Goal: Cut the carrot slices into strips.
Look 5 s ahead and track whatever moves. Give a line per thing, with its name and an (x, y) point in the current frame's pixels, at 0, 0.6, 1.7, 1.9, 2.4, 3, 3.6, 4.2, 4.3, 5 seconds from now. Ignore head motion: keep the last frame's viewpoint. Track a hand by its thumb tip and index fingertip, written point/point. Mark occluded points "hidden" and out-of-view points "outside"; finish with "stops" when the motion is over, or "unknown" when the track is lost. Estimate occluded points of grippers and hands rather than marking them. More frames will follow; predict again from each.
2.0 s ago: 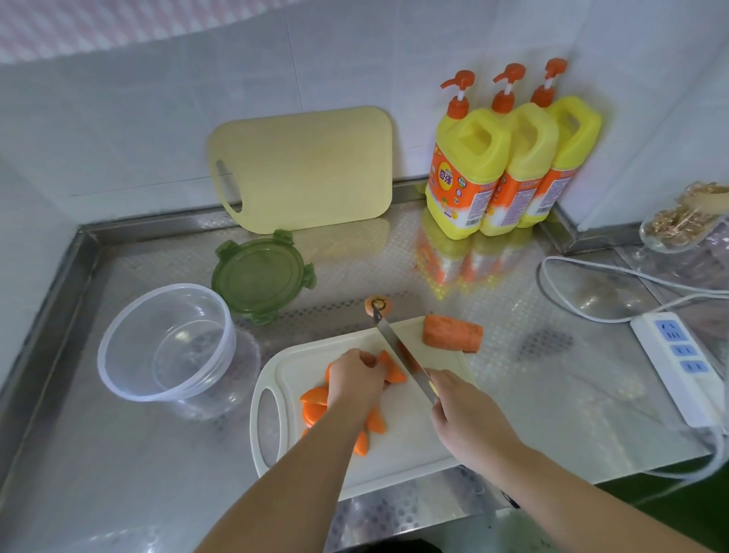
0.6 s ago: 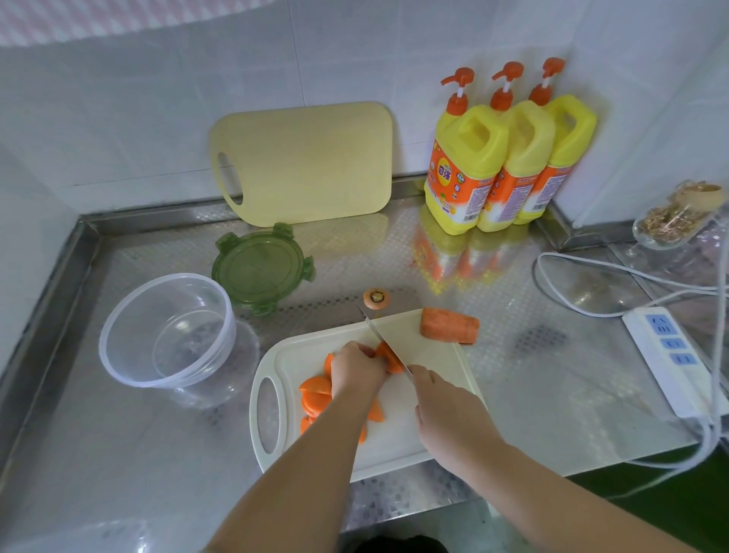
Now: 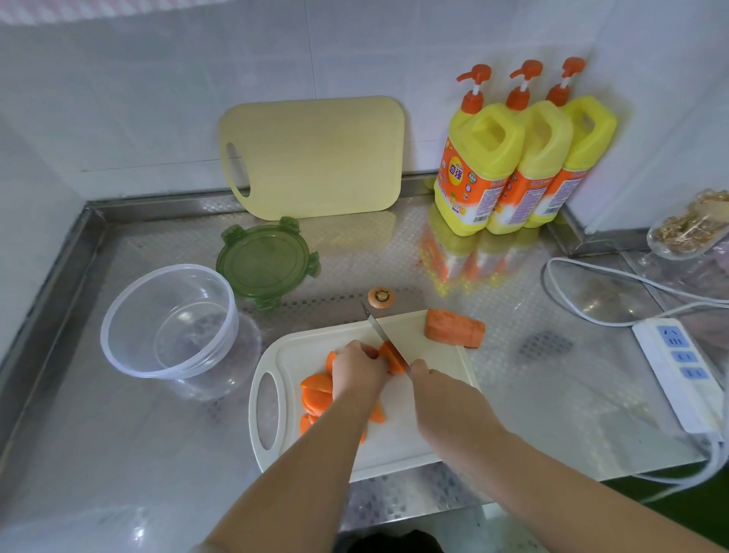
right hand: (428, 389)/(412, 361) (433, 402)/(414, 354) (427, 385)/(414, 353) (424, 388)/(412, 354) (423, 394)/(406, 353) (424, 365)/(417, 345) (417, 391)/(409, 360) (416, 388)/(404, 354) (416, 390)/(405, 356) (420, 385)/(409, 361)

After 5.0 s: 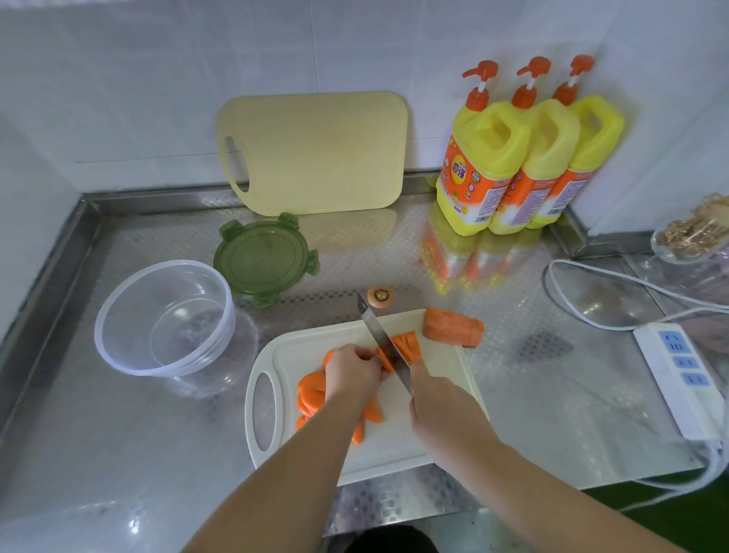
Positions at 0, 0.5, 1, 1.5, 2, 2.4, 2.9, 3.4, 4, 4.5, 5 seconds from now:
kitchen knife: (387, 345) (384, 346) (383, 346) (402, 333) (396, 346) (400, 368) (397, 354) (440, 347) (421, 348) (412, 341) (430, 347)
bunch of carrot pieces: (400, 351) (400, 351) (400, 348) (390, 355) (403, 350) (407, 345) (405, 347) (405, 351) (404, 363) stops
left hand: (377, 358)/(382, 359) (376, 359)/(384, 363) (376, 358)/(385, 360) (377, 354)/(380, 355) (319, 300)/(328, 294) (393, 346)/(399, 349) (381, 288)/(396, 300) (380, 347)/(408, 320) (398, 370)/(389, 338) (403, 375)/(384, 334) (405, 376)/(387, 345)
right hand: (418, 387)/(408, 363) (415, 392)/(406, 362) (411, 387)/(400, 366) (423, 365)/(417, 354) (438, 373)/(424, 354) (465, 435)/(436, 398) (482, 441)/(454, 400) (470, 378)/(458, 353) (461, 361)/(451, 359) (457, 348)/(442, 345) (466, 371)/(457, 370)

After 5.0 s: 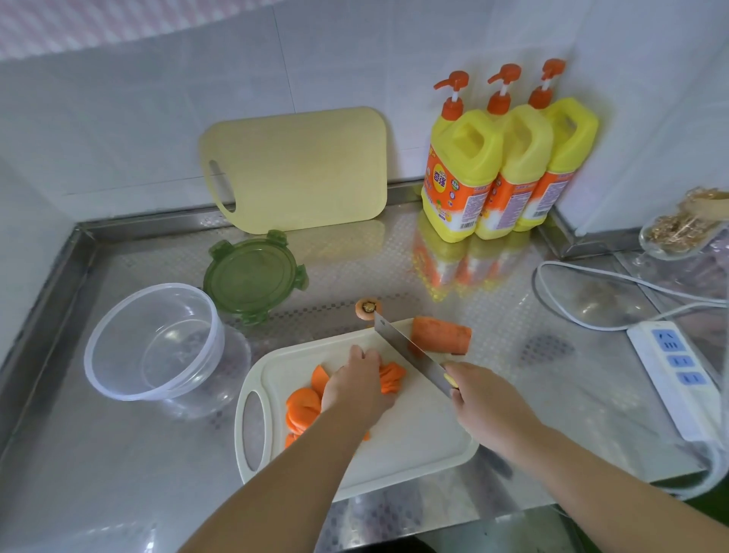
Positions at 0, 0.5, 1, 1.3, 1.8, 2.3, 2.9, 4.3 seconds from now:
kitchen knife: (416, 357) (401, 369) stops
right hand: (453, 380)/(444, 379) (438, 393)/(419, 374) (436, 390)/(422, 377) (437, 393)/(422, 378) (439, 397)/(432, 396) (437, 394)/(425, 383) (434, 400)/(418, 379) (434, 394)/(419, 375)

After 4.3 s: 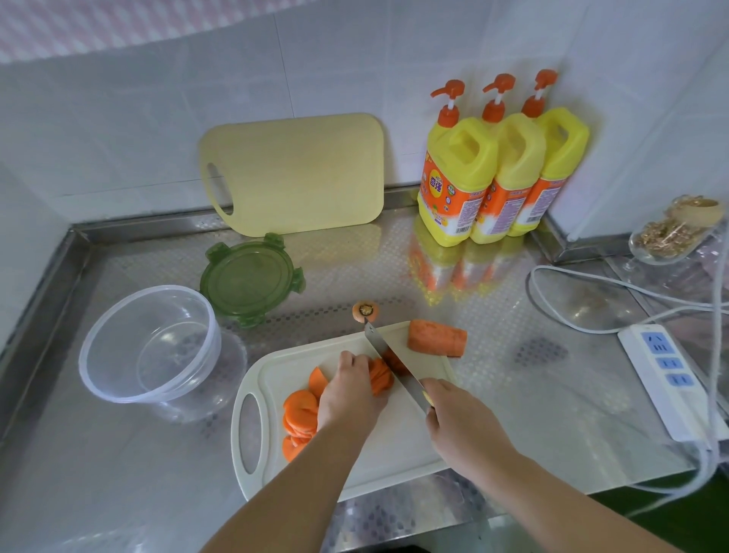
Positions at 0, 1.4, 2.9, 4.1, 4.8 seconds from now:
left hand: (381, 383)/(366, 361) (388, 374)/(369, 358) (351, 369)/(361, 360) (352, 365)/(362, 361) (384, 379)/(374, 365)

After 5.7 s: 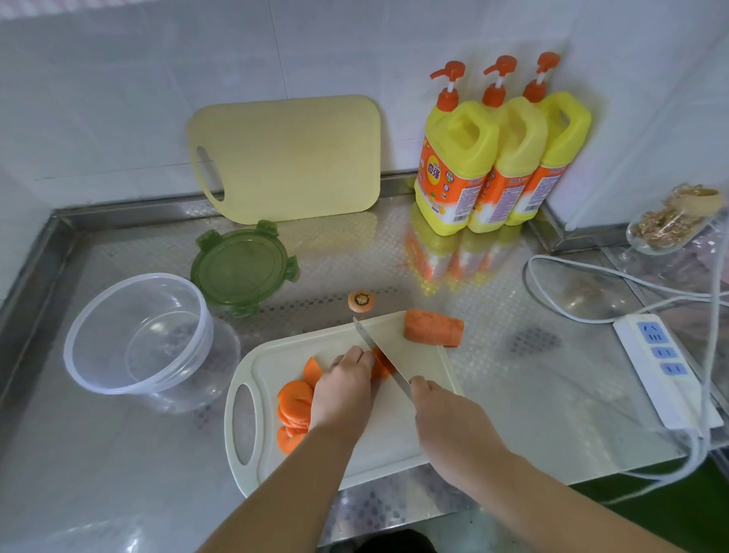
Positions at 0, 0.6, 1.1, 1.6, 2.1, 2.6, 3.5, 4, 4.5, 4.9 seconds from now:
left hand: (376, 361)/(371, 359) (377, 366)/(371, 363) (376, 366)/(365, 362) (375, 363)/(367, 363) (375, 365)/(367, 359) (373, 363)/(366, 363) (369, 364)/(369, 360) (347, 353)/(358, 336) (350, 360)/(355, 345) (364, 369)/(355, 359)
right hand: (431, 404)/(411, 388) (421, 385)/(417, 392) (423, 396)/(409, 390) (421, 406)/(403, 384) (414, 385)/(408, 388) (419, 398)/(405, 389) (412, 381)/(411, 383) (413, 382)/(413, 379) (412, 383)/(407, 368) (413, 403)/(399, 381)

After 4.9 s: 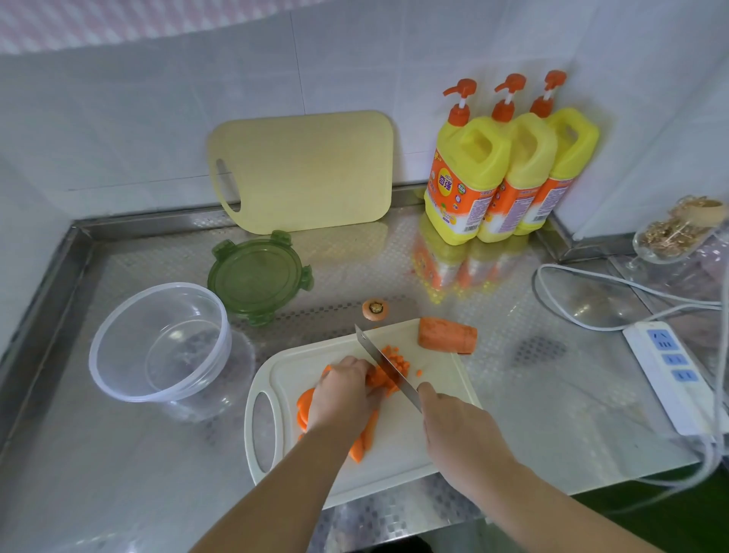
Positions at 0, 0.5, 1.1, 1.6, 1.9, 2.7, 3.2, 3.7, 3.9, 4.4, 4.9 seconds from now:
right hand: (433, 410)/(418, 388) (433, 412)/(413, 377) (424, 399)/(413, 376) (426, 417)/(408, 375) (422, 399)/(408, 371) (418, 407)/(405, 380) (419, 404)/(401, 372) (416, 396)/(405, 376) (415, 399)/(405, 377) (416, 405)/(404, 385) (410, 395)/(407, 390)

